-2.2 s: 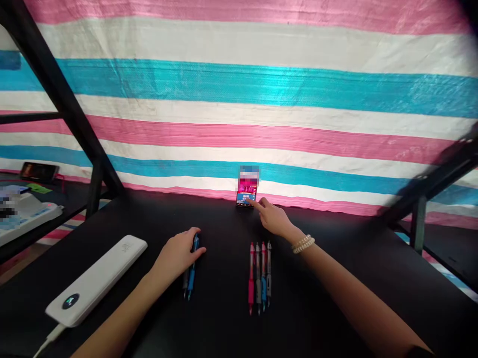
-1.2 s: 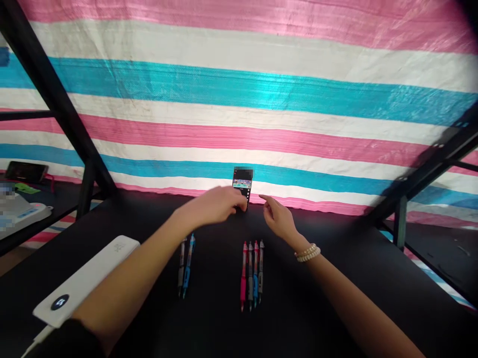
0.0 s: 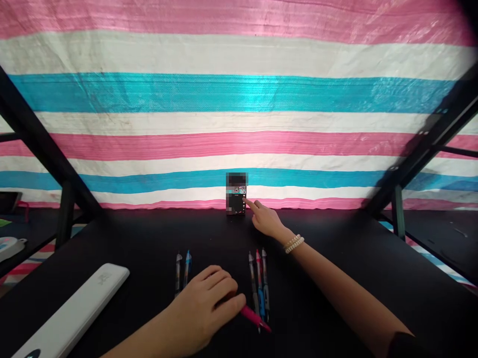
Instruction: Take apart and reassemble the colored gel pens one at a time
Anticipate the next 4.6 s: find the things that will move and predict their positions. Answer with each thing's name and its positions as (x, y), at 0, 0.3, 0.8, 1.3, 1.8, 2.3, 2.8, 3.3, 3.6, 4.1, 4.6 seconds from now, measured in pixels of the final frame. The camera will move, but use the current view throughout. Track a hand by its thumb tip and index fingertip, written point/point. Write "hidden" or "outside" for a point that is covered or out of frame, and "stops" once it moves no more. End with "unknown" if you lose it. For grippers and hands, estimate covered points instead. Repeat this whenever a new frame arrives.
pink gel pen: (243, 310) (244, 303) (243, 298) (237, 278) (237, 285) (232, 267) (225, 254) (229, 256) (237, 267) (239, 273) (240, 273)
left hand: (228, 301)/(244, 301) (226, 300)/(246, 292) (220, 296)/(243, 287) (219, 281)/(235, 271) (227, 287)/(232, 287) (213, 267)/(218, 265) (208, 256)/(211, 259) (209, 260)/(215, 261) (216, 269)/(222, 269) (221, 274)/(226, 276) (220, 275)/(225, 276)
right hand: (256, 216)/(245, 199) (257, 212)/(245, 196) (256, 212)/(246, 196) (255, 277)/(261, 294) (262, 280)/(262, 293) (257, 264)/(257, 274) (263, 226)/(240, 209) (257, 219)/(250, 217) (260, 265)/(269, 287) (263, 264)/(267, 288) (264, 267)/(267, 284)

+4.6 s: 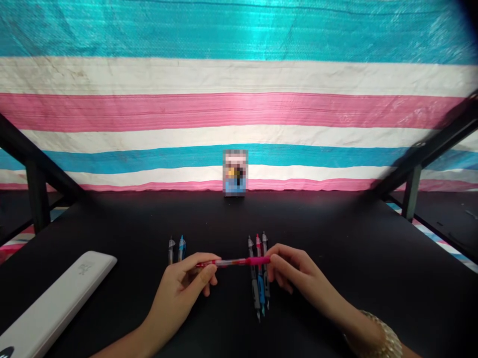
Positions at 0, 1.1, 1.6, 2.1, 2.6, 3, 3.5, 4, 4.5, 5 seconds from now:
pink gel pen: (238, 262) (236, 257) (233, 253) (233, 253) (235, 269) (235, 264) (235, 266) (235, 267) (235, 269) (237, 262)
left hand: (215, 265)/(221, 264) (208, 258)/(211, 258) (202, 253)/(206, 254) (202, 254)/(206, 254) (212, 266)/(215, 266) (212, 263)/(215, 266) (211, 262)/(214, 265) (213, 261)/(215, 266) (213, 266)/(216, 265) (221, 258)/(218, 253)
right hand: (265, 256)/(268, 273) (279, 253)/(283, 258) (290, 249)/(296, 253) (291, 250)/(297, 253) (273, 276)/(269, 275) (269, 275)/(264, 258) (271, 269)/(267, 272) (269, 274)/(266, 275) (268, 269)/(278, 291) (267, 262)/(277, 294)

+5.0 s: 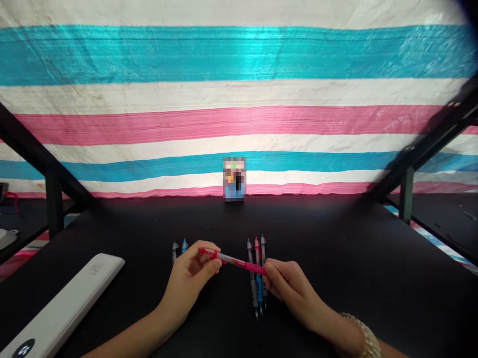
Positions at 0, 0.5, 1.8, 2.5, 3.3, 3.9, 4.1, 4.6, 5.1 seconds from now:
pink gel pen: (236, 262) (236, 264) (206, 279) (206, 278) (196, 269) (172, 262) (177, 267) (189, 256) (200, 246)
left hand: (221, 258)/(219, 254) (221, 252)/(220, 250) (215, 245)/(211, 229) (215, 245)/(211, 231) (208, 238)/(205, 222) (199, 233)/(196, 218) (201, 242)/(198, 226) (214, 257)/(218, 238) (240, 278)/(250, 280)
right hand: (264, 261)/(273, 292) (260, 263)/(267, 297) (263, 274)/(255, 277) (263, 273)/(255, 276) (262, 274)/(254, 276) (263, 276)/(255, 276) (263, 275)/(255, 275) (270, 260)/(263, 261) (273, 259)/(265, 262)

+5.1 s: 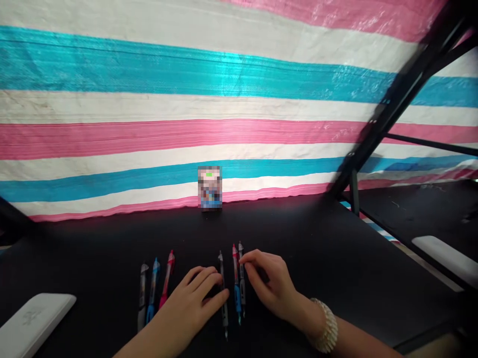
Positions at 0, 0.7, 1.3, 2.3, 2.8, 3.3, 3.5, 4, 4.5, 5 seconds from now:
black gel pen with gray grip: (223, 293) (213, 283) (210, 293) (212, 268) (212, 269) (212, 267) (213, 267) (211, 263) (204, 261) (205, 262)
left hand: (217, 292)/(228, 291) (194, 287)/(210, 276) (204, 295)/(212, 292) (189, 273)/(195, 273) (189, 273)/(196, 269) (188, 272)/(192, 269) (189, 273)/(192, 271) (183, 267)/(186, 267) (175, 264)/(176, 266) (175, 264)/(177, 266)
right hand: (247, 265)/(241, 270) (231, 286)/(235, 294) (236, 283)/(237, 298) (241, 260)/(242, 274) (240, 259)/(246, 272) (241, 257)/(243, 272) (241, 257)/(241, 267) (244, 255)/(245, 260) (258, 250)/(262, 256) (258, 251)/(262, 256)

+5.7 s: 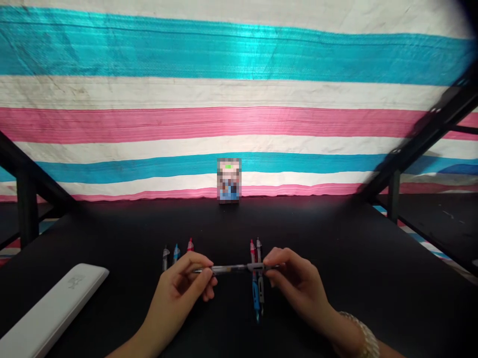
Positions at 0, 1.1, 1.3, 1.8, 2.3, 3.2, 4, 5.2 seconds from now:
black gel pen with gray grip: (233, 268) (231, 266) (231, 268) (234, 270) (225, 272) (185, 282) (185, 274) (184, 285)
left hand: (210, 265)/(210, 268) (210, 266)/(209, 269) (211, 265)/(210, 270) (213, 267)/(212, 269) (207, 258)/(205, 249) (199, 243)/(196, 230) (195, 239)/(193, 227) (195, 252)/(203, 237)
right hand: (269, 267)/(269, 268) (268, 268)/(264, 265) (269, 266)/(265, 271) (268, 270)/(269, 281) (250, 296)/(253, 295) (266, 277)/(257, 279) (273, 265)/(266, 268) (275, 262)/(268, 264)

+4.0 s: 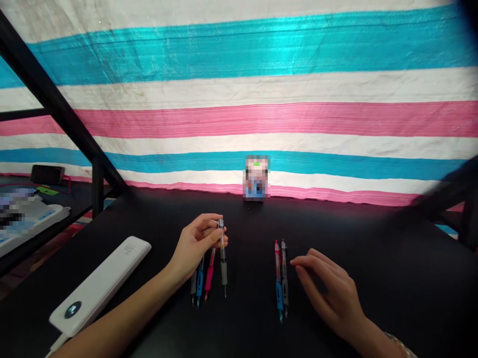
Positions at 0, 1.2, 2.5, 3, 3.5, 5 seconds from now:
black gel pen with gray grip: (223, 258) (217, 268) (242, 247) stops
gel pen with blue grip and pink top: (279, 280) (279, 280) (265, 278) (258, 273) (255, 272) (258, 264)
left hand: (224, 229)/(222, 219) (221, 242)/(229, 230) (269, 286)/(271, 289) (252, 271)/(268, 267) (251, 269)/(255, 267) (243, 254)/(243, 269)
right hand: (302, 268)/(294, 269) (304, 265)/(297, 265) (306, 254)/(300, 258) (281, 288)/(282, 295) (286, 273)/(280, 280) (295, 271)/(286, 260)

